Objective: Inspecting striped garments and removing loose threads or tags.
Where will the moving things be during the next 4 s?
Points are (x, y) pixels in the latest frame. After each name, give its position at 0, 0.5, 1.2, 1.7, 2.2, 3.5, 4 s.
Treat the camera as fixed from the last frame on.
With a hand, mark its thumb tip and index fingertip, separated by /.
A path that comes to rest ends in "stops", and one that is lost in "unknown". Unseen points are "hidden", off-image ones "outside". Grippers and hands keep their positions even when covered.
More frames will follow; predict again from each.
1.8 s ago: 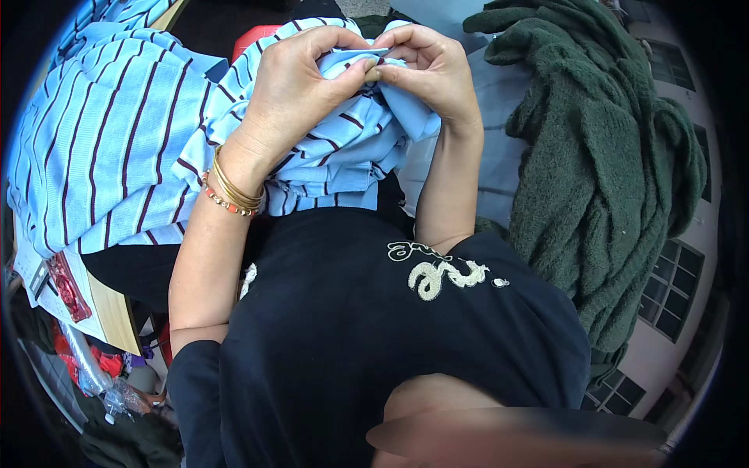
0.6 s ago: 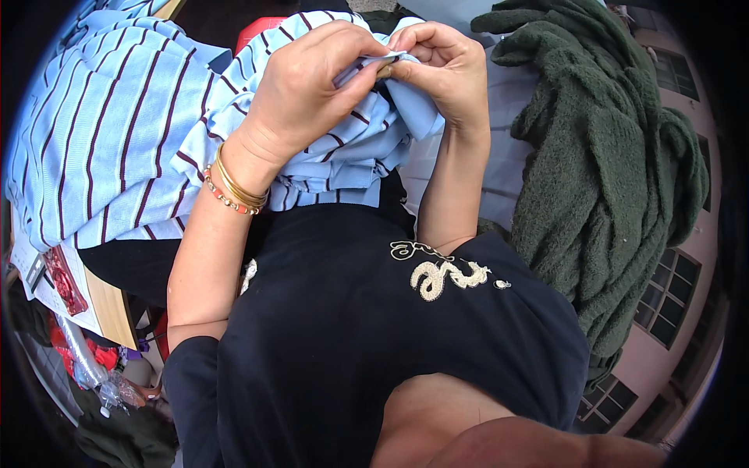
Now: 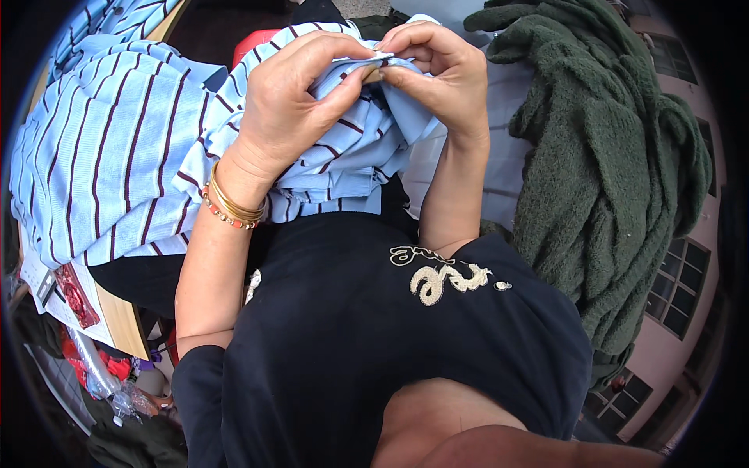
light blue striped polo shirt: (330, 138) (328, 140) (328, 142) (323, 108) (116, 177) (158, 189) (158, 189)
light blue striped polo shirt: hidden hidden hidden hidden (346, 65) hidden (388, 26)
left hand: (360, 71)/(365, 53) (361, 75)/(365, 59) (353, 70)/(353, 57) outside unknown
right hand: (383, 70)/(386, 47) (381, 73)/(386, 53) (371, 68)/(375, 51) (481, 28)/(493, 3) (421, 16)/outside unknown

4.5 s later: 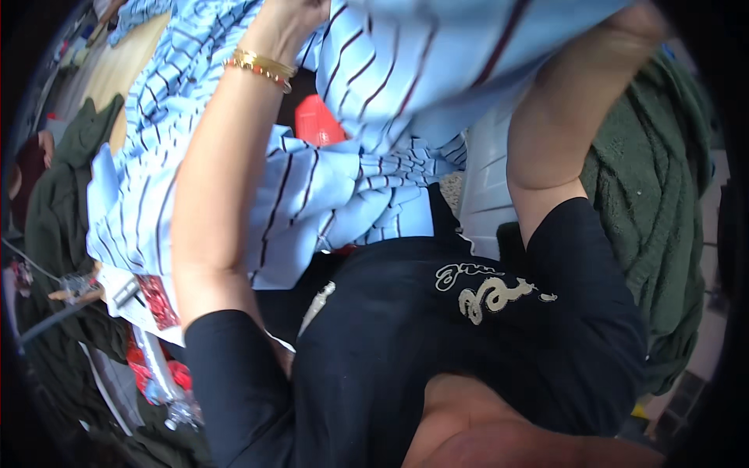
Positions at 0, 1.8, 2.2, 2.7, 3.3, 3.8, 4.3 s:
light blue striped polo shirt: (421, 64) (399, 141) (439, 159) (403, 160) (356, 182) (366, 183) (366, 175)
left hand: outside (395, 132)/(356, 113) (415, 137)/(395, 115) (326, 143)/(317, 130) (309, 125)/(312, 126) (308, 128)/(311, 118) (303, 123)/(301, 114)

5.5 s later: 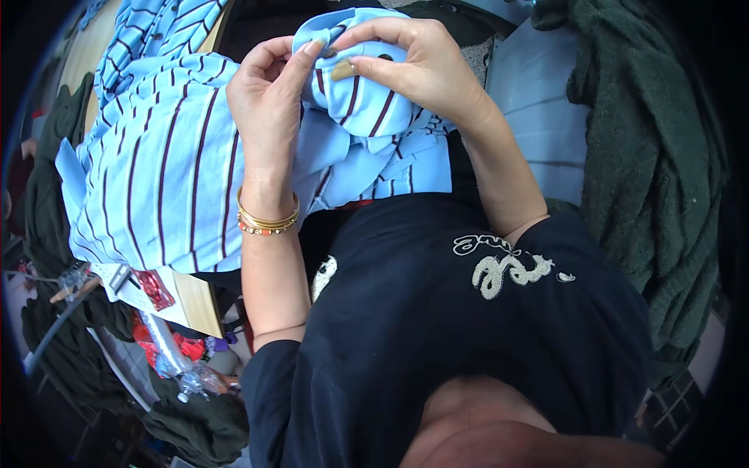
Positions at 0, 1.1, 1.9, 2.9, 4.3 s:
light blue striped polo shirt: (369, 94) (395, 96) (393, 92) (380, 101) (391, 96)
left hand: (315, 44)/(311, 42) (333, 48)/(339, 47) (335, 58)/(323, 44) (340, 56)/(336, 48) (342, 53)/(332, 52)
right hand: (350, 64)/(336, 44) (378, 60)/(379, 49) (368, 42)/outside (357, 57)/(346, 44) (370, 55)/(363, 35)

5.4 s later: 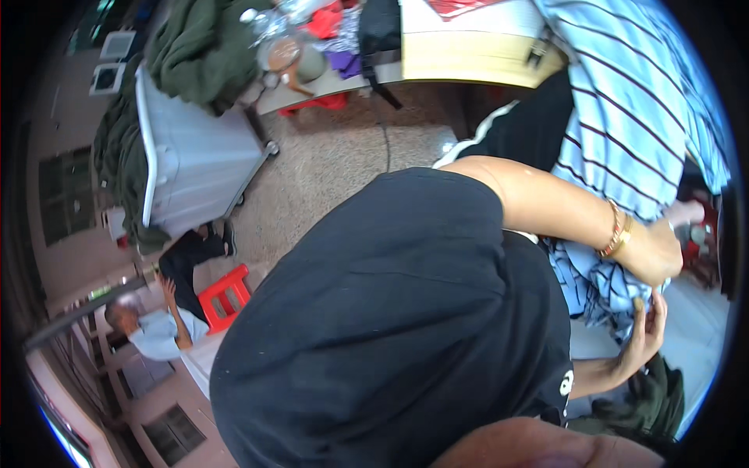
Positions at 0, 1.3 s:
light blue striped polo shirt: (609, 292) (657, 302)
left hand: (653, 277)/(653, 270) (682, 274)/(681, 266)
right hand: (640, 306)/(653, 290) (653, 292)/(665, 288)

